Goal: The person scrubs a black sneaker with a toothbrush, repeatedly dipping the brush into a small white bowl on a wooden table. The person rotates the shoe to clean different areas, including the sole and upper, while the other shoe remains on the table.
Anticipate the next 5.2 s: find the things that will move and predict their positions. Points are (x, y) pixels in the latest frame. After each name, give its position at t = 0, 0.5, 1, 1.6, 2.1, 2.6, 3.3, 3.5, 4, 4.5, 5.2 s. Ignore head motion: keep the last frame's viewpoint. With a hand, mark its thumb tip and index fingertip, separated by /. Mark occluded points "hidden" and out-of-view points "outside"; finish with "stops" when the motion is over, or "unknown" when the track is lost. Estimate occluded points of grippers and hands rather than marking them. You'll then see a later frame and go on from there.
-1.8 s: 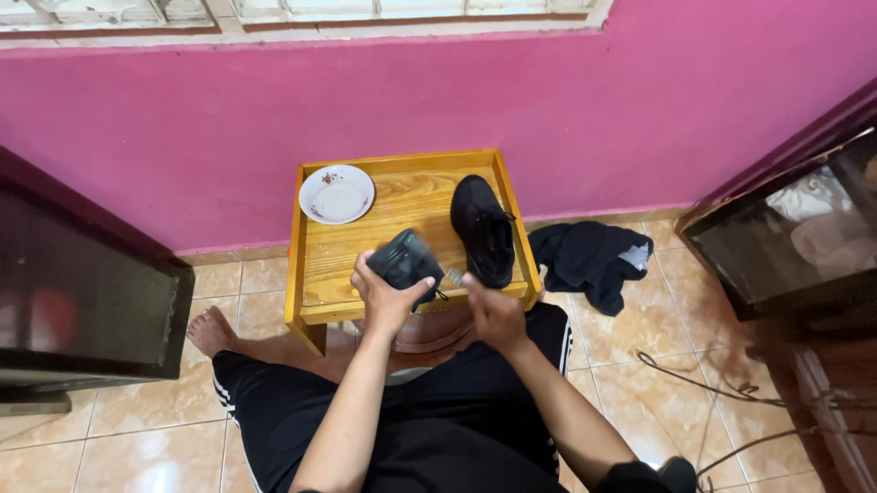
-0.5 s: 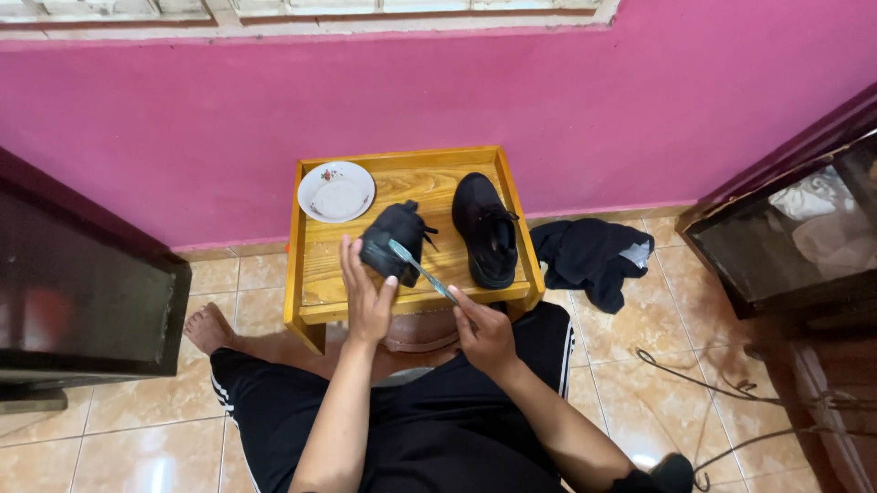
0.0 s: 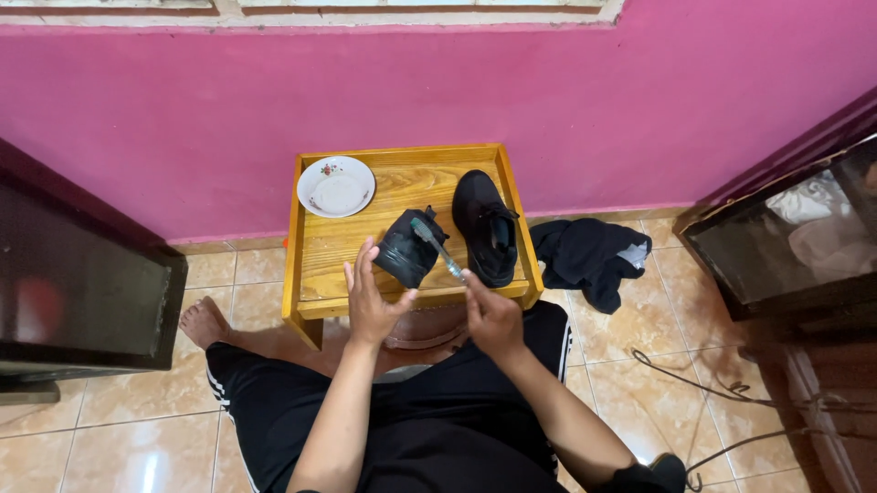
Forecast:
black sneaker: (410, 248) (408, 252) (402, 253) (402, 247) (384, 245) (383, 244) (404, 245) (418, 253) (439, 268) (448, 279) (452, 280)
teal toothbrush: (443, 252) (444, 262) (446, 260) (424, 274) (411, 276) (410, 275) (444, 255) (448, 272) (484, 279) (501, 287) (517, 274)
left hand: (419, 290)/(377, 248) (429, 293)/(378, 253) (421, 291)/(370, 255) (419, 288)/(365, 251) (399, 287)/(344, 249) (399, 283)/(343, 247) (421, 286)/(374, 246) (435, 292)/(390, 250) (464, 310)/(433, 279) (474, 325)/(458, 295) (474, 327)/(455, 300)
right hand: (471, 296)/(465, 275) (474, 305)/(466, 282) (473, 298)/(468, 281) (456, 303)/(450, 289) (447, 298)/(440, 299) (441, 302)/(431, 301) (475, 287)/(471, 270) (478, 305)/(471, 288) (515, 318)/(506, 299) (525, 321)/(521, 307) (538, 316)/(536, 296)

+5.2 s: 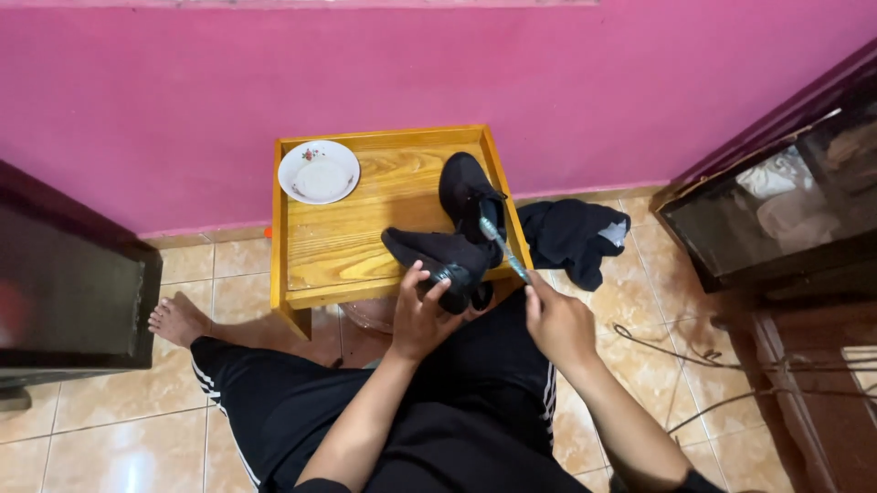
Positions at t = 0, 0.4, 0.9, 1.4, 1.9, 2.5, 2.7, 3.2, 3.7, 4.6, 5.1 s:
black sneaker: (443, 263) (437, 259) (419, 252) (416, 253) (425, 255) (423, 255) (421, 255) (403, 253) (408, 256) (408, 258) (401, 260)
teal toothbrush: (508, 253) (491, 274) (488, 267) (471, 258) (460, 271) (451, 280) (498, 265) (485, 274) (440, 284) (437, 292) (425, 292)
left hand: (466, 308)/(447, 282) (469, 308)/(445, 277) (444, 294)/(402, 261) (441, 292)/(391, 257) (440, 302)/(395, 258) (435, 304)/(400, 258) (434, 301)/(408, 251) (421, 294)/(398, 262) (423, 300)/(387, 256) (422, 303)/(378, 252) (417, 305)/(367, 254)
right hand: (530, 294)/(527, 275) (529, 316)/(519, 295) (515, 310)/(507, 289) (494, 291)/(489, 271) (489, 300)/(484, 286) (481, 308)/(474, 286) (512, 294)/(502, 286) (505, 305)/(494, 296) (473, 311)/(462, 296) (463, 319)/(459, 305) (456, 317)/(450, 301)

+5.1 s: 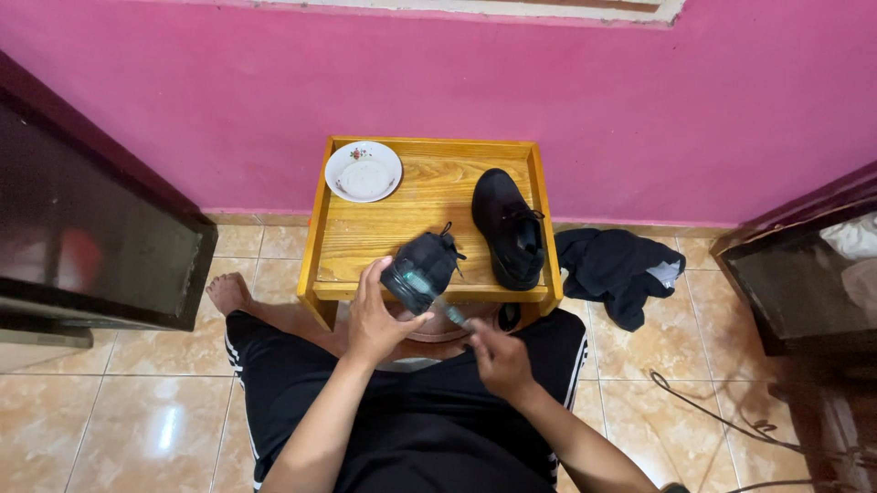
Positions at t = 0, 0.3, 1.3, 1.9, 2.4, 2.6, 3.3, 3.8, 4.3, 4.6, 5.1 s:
black sneaker: (421, 270) (418, 269) (373, 260) (350, 255) (329, 255) (325, 252) (344, 260) (350, 266) stops
teal toothbrush: (443, 305) (460, 281) (409, 285) (402, 287) (400, 273) (386, 292) (404, 275) (405, 273) (410, 286) (400, 297) (436, 267)
left hand: (430, 318)/(389, 260) (429, 316)/(394, 264) (363, 281)/(317, 269) (338, 285)/(293, 280) (310, 281)/(281, 292) (309, 283)/(278, 296) (347, 289)/(298, 291) (359, 293)/(308, 292) (354, 296)/(297, 282) (363, 296)/(301, 275) (344, 293)/(292, 279)
right hand: (470, 336)/(466, 319) (485, 319)/(480, 302) (433, 326)/(426, 310) (432, 317)/(427, 307) (419, 313)/(417, 303) (416, 324)/(410, 326) (428, 311)/(424, 299) (425, 304)/(422, 295) (436, 318)/(434, 308) (426, 328)/(425, 315) (452, 304)/(451, 293)

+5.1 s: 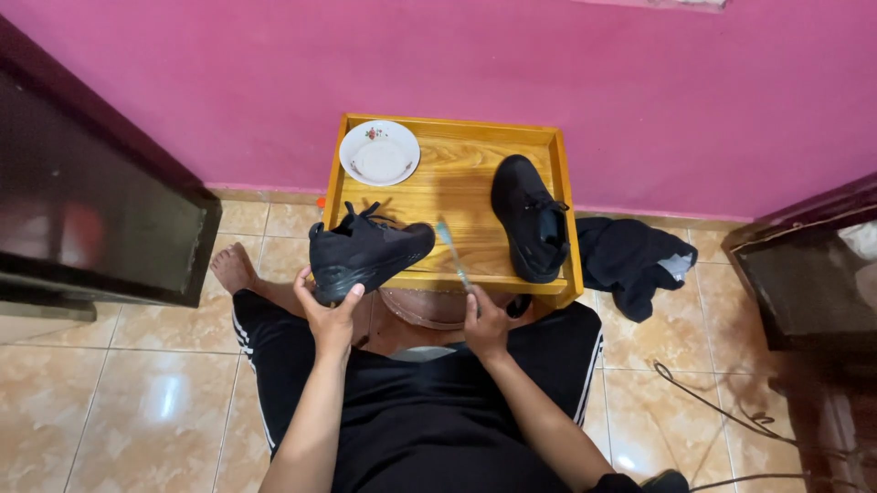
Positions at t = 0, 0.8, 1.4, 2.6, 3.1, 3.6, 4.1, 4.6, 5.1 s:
black sneaker: (364, 255) (350, 258) (347, 261) (341, 264) (342, 265) (336, 263) (336, 262) (353, 228) (342, 248)
teal toothbrush: (455, 256) (446, 259) (447, 260) (446, 263) (445, 262) (447, 242) (424, 248) stops
left hand: (363, 282)/(309, 266) (327, 281)/(289, 272) (322, 286)/(286, 276) (312, 298)/(285, 290) (310, 299)/(287, 292) (300, 292)/(279, 283) (297, 291)/(274, 282) (370, 256)/(352, 224) (400, 252)/(398, 227)
right hand: (471, 295)/(469, 284) (461, 295)/(460, 284) (459, 293)/(456, 283) (457, 293)/(457, 282) (457, 293)/(455, 283) (461, 266)/(454, 264) (448, 289)/(435, 260) (445, 282)/(435, 254) (447, 279)/(435, 258)

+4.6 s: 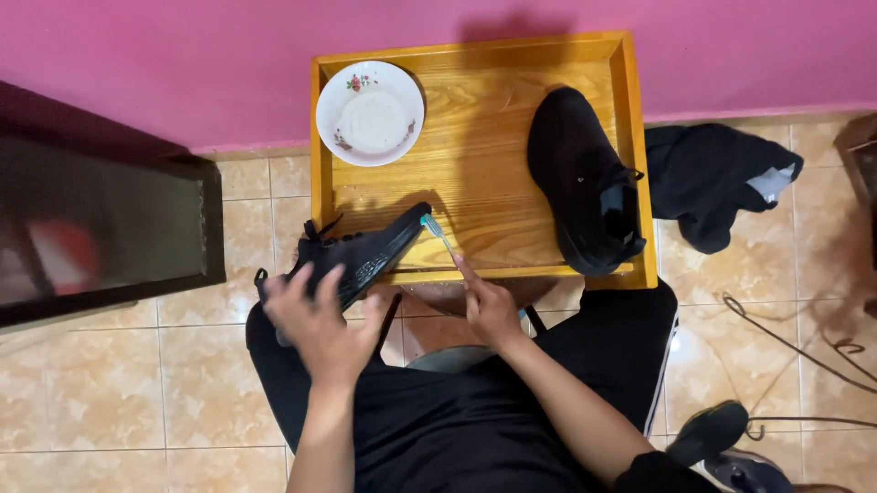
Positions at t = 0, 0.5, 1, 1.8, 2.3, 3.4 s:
black sneaker: (343, 267) (338, 279) (370, 272) (415, 268) (404, 251) (413, 278)
teal toothbrush: (445, 241) (444, 250) (461, 248) (524, 235) (457, 254) (555, 241)
left hand: (372, 296)/(339, 268) (412, 266)/(405, 235) (430, 271)/(422, 249) (442, 288)/(427, 265) (399, 277)/(371, 257) (444, 305)/(441, 285)
right hand: (471, 289)/(456, 260) (473, 293)/(456, 270) (480, 287)/(471, 283) (528, 280)/(535, 254) (480, 292)/(476, 267) (603, 309)/(589, 264)

